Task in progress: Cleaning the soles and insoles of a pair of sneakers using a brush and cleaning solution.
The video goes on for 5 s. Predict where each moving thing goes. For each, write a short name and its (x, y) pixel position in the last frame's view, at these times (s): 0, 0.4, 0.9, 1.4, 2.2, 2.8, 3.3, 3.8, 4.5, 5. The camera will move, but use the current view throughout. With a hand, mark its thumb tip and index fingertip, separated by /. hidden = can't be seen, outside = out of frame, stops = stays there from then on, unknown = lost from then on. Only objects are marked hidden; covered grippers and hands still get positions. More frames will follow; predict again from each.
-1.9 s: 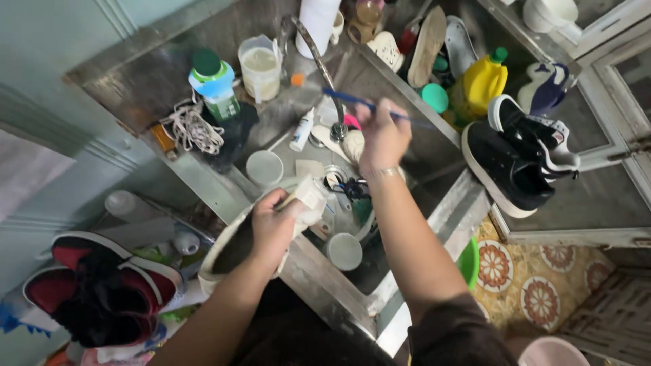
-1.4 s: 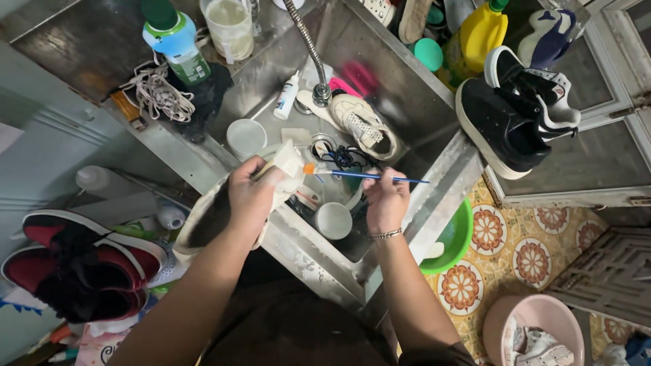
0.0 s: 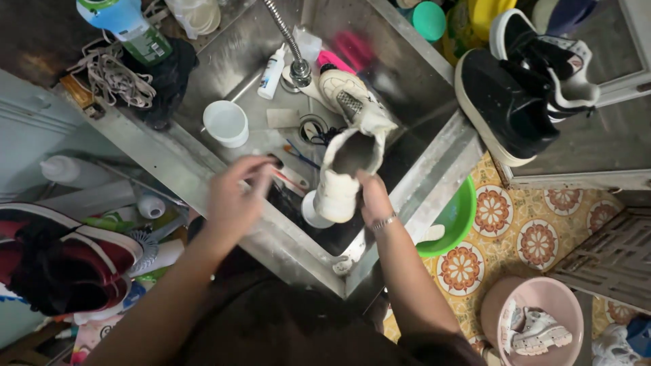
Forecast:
white sneaker without laces: (352, 166) (286, 120) (275, 118) stops
black textured insole: hidden hidden hidden hidden (292, 160) (211, 193) (201, 189) (190, 182) (193, 170) (191, 174)
left hand: (270, 168)/(271, 160) (242, 170)/(231, 172) (245, 167)/(238, 162) (238, 165)/(236, 161) (250, 178)/(249, 169) (235, 240)/(215, 206) (236, 236)/(216, 209) (232, 228)/(211, 200) (236, 216)/(217, 194) (226, 217)/(220, 198)
right hand: (357, 173)/(347, 172) (300, 128)/(305, 118) (314, 93)/(313, 80) (312, 87)/(317, 79) (300, 191)/(294, 162) (289, 190)/(291, 182) (279, 210)/(280, 173) (304, 161)/(307, 157) (335, 152)/(339, 149) (353, 184)/(355, 179)

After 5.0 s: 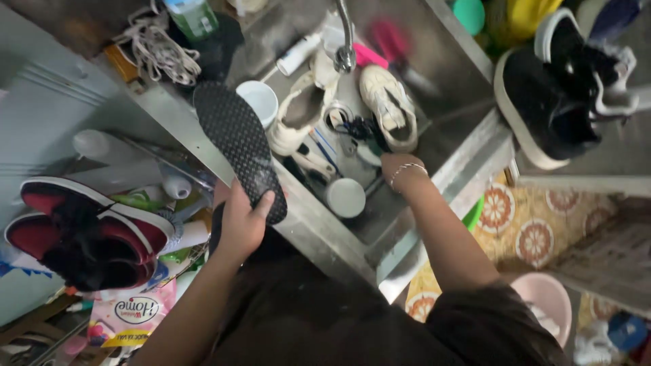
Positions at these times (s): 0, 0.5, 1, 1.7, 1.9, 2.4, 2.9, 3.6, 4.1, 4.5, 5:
black textured insole: (241, 150) (280, 166) (379, 202) (400, 217) (402, 216) (399, 216) (407, 217) stops
white scrub brush: (370, 157) (399, 174) (448, 205) (428, 215) (448, 198) (425, 207) (421, 213) (457, 187) (450, 182) (427, 198) (456, 189)
left hand: (273, 196)/(266, 177) (278, 208)/(270, 184) (352, 228)/(355, 200) (389, 242)/(381, 221) (389, 240)/(379, 223) (389, 242)/(377, 221) (396, 243)/(411, 216) (390, 242)/(416, 216) (391, 245)/(417, 218) (396, 246)/(415, 213) (392, 239)/(419, 210)
right hand: (385, 174)/(386, 170) (343, 209)/(344, 204) (434, 229)/(437, 198) (421, 236)/(420, 209) (430, 223)/(432, 195) (426, 225)/(423, 203) (431, 232)/(425, 200) (443, 222)/(442, 182) (434, 199)/(433, 177) (430, 217)/(426, 187) (444, 213)/(445, 187)

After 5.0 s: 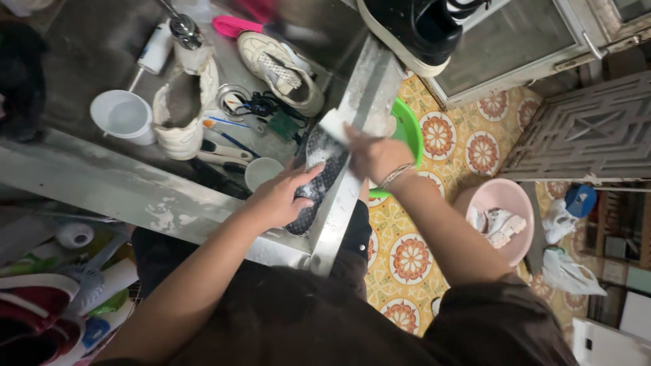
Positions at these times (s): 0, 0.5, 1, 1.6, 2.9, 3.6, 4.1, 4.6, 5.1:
white scrub brush: (339, 129) (350, 121) (326, 137) (346, 144) (339, 157) (320, 191) (338, 162) (329, 182) (331, 175)
left hand: (311, 205)/(323, 166) (313, 206)/(327, 172) (311, 209)/(326, 177) (314, 207)/(298, 154) (314, 214)/(311, 151) stops
right hand: (352, 158)/(342, 133) (356, 158)/(351, 138) (344, 160)/(330, 133) (355, 180)/(348, 163) (345, 192)/(336, 165) (335, 208)/(341, 170) (334, 202)/(345, 167) (328, 220)/(341, 183) (332, 213)/(343, 177)

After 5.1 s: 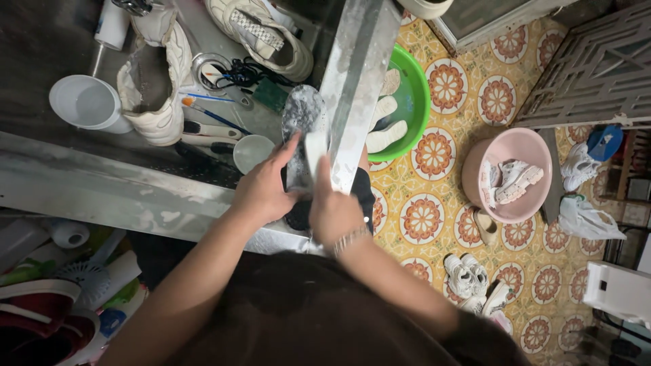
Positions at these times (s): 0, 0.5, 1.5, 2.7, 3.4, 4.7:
black textured insole: (302, 158) (286, 155) (120, 225) (298, 169) (302, 166) (298, 174)
white scrub brush: (318, 156) (339, 100) (255, 161) (313, 139) (309, 146) (318, 129)
left hand: (302, 195)/(294, 128) (296, 186)/(281, 134) (153, 247)/(134, 225) (308, 184)/(313, 160) (297, 181)/(303, 174) (295, 195)/(307, 173)
right hand: (322, 197)/(331, 157) (335, 130)/(337, 110) (269, 170)/(277, 162) (329, 179)/(327, 134) (318, 177)/(320, 142) (316, 173)/(322, 134)

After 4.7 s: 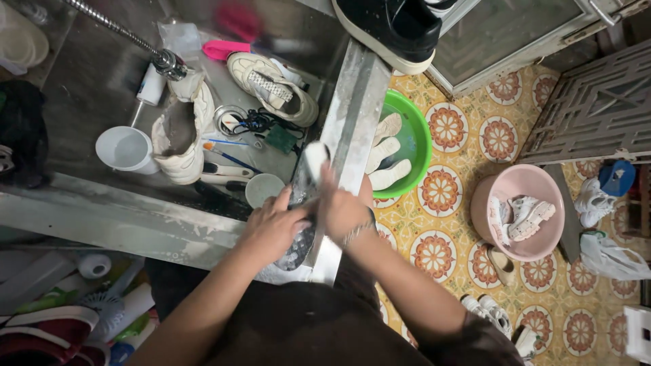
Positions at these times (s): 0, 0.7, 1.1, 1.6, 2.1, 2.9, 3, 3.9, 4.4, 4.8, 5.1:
black textured insole: (303, 206) (301, 205) (302, 203) (300, 205) (300, 206) (296, 201) (297, 199) (301, 196) (299, 201) (303, 191) (304, 190)
white scrub brush: (320, 165) (322, 157) (315, 181) (322, 156) (313, 166) (302, 184) (321, 156) (327, 142) (306, 175) (325, 152) (325, 155)
left hand: (301, 225)/(311, 205) (302, 224)/(315, 205) (293, 225)/(312, 204) (300, 223)/(314, 203) (302, 224)/(311, 207) (299, 219)/(302, 197) (300, 221)/(303, 199) (303, 216)/(316, 191) (302, 219)/(311, 201) (296, 227)/(304, 206) (306, 239)/(303, 213)
right hand: (319, 205)/(324, 169) (322, 192)/(332, 157) (324, 213)/(335, 175) (325, 188)/(332, 158) (322, 199)/(314, 168) (332, 206)/(310, 176) (336, 192)/(320, 161) (341, 184)/(329, 155) (323, 198)/(307, 173) (338, 182)/(333, 154) (338, 194)/(326, 165)

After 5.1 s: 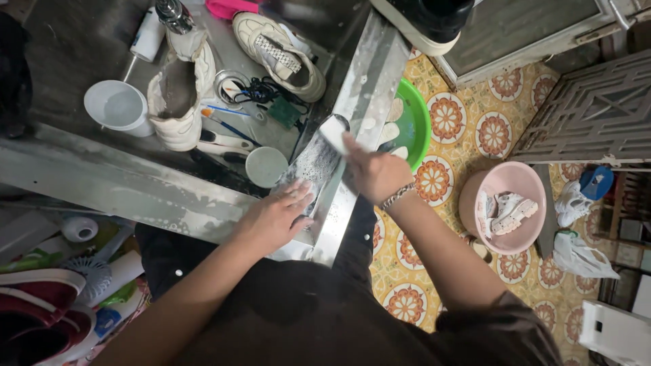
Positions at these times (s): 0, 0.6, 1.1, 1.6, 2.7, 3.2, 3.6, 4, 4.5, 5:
black textured insole: (312, 171) (314, 169) (321, 162) (322, 161) (320, 158) (322, 156) stops
white scrub brush: (339, 136) (335, 134) (311, 162) (317, 154) (331, 149) (349, 120) (348, 123) (345, 132) (330, 164) (336, 143)
left hand: (311, 221)/(309, 194) (310, 219)/(312, 195) (304, 214)/(310, 200) (303, 209)/(323, 184) (303, 209)/(314, 190) (313, 207)/(321, 186) (313, 205)/(324, 180) (315, 206)/(325, 180) (309, 209)/(321, 182) (304, 205)/(324, 181)
right hand: (347, 178)/(338, 147) (350, 168)/(339, 145) (328, 185)/(316, 159) (346, 171)/(338, 145) (327, 175)/(333, 149) (346, 147)/(358, 126) (345, 147)/(354, 132) (347, 161)/(358, 135) (334, 198)/(344, 162) (332, 176)/(350, 143)

